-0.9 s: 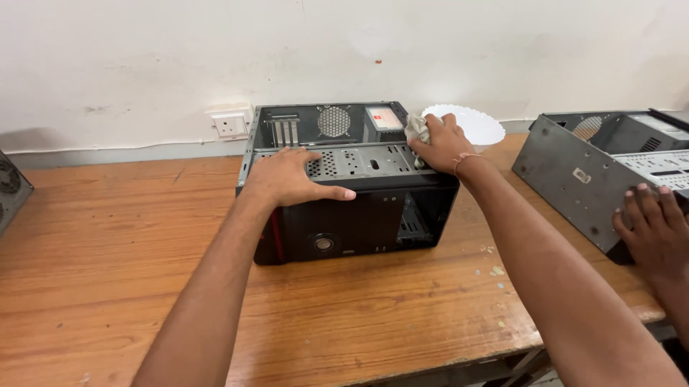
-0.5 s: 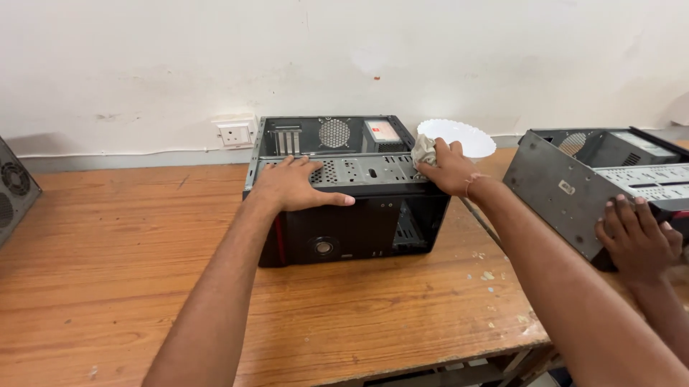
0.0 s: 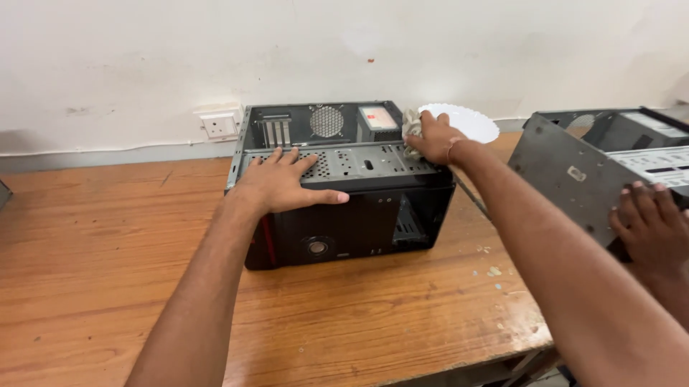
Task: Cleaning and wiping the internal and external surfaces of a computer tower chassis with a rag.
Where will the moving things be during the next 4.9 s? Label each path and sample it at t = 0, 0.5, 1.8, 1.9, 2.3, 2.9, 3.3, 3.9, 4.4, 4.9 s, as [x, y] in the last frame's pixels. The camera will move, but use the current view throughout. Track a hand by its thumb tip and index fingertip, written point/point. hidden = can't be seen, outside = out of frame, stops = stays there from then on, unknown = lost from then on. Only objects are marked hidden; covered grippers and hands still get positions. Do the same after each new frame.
crumpled grey-white rag: [411, 127] [402, 113] [409, 127] [413, 131] [412, 125] [396, 109] [387, 94] [388, 102] [405, 113] [410, 127]
left hand: [340, 205]/[314, 160] [342, 205]/[315, 161] [333, 173]/[304, 153] [328, 172]/[292, 141] [334, 175]/[294, 150] [332, 173]/[295, 151] [333, 167]/[294, 150] [334, 169]/[293, 150] [330, 169]/[291, 147] [327, 167]/[290, 147]
right hand: [405, 139]/[423, 119] [396, 123]/[412, 105] [404, 138]/[420, 112] [410, 144]/[425, 118] [408, 136]/[426, 118] [392, 117]/[409, 104] [384, 102]/[399, 89] [384, 110]/[399, 96] [397, 126]/[416, 104] [406, 141]/[425, 119]

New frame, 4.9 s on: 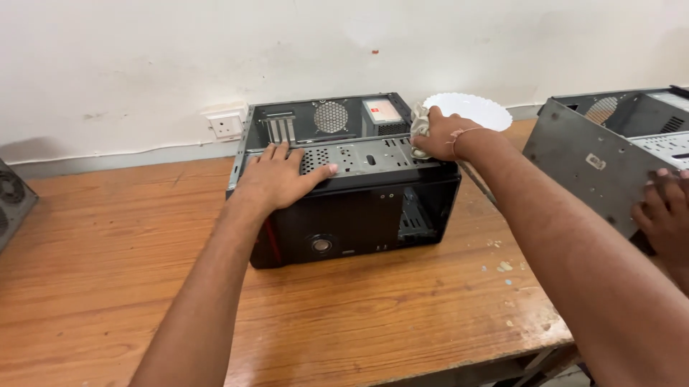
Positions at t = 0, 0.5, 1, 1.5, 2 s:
crumpled grey-white rag: [419, 125] [408, 112] [392, 101] [373, 102] [385, 99]
right hand: [415, 140]/[434, 116] [402, 124]/[419, 101] [390, 113]/[398, 94] [370, 116]/[376, 101] [387, 114]/[390, 90]

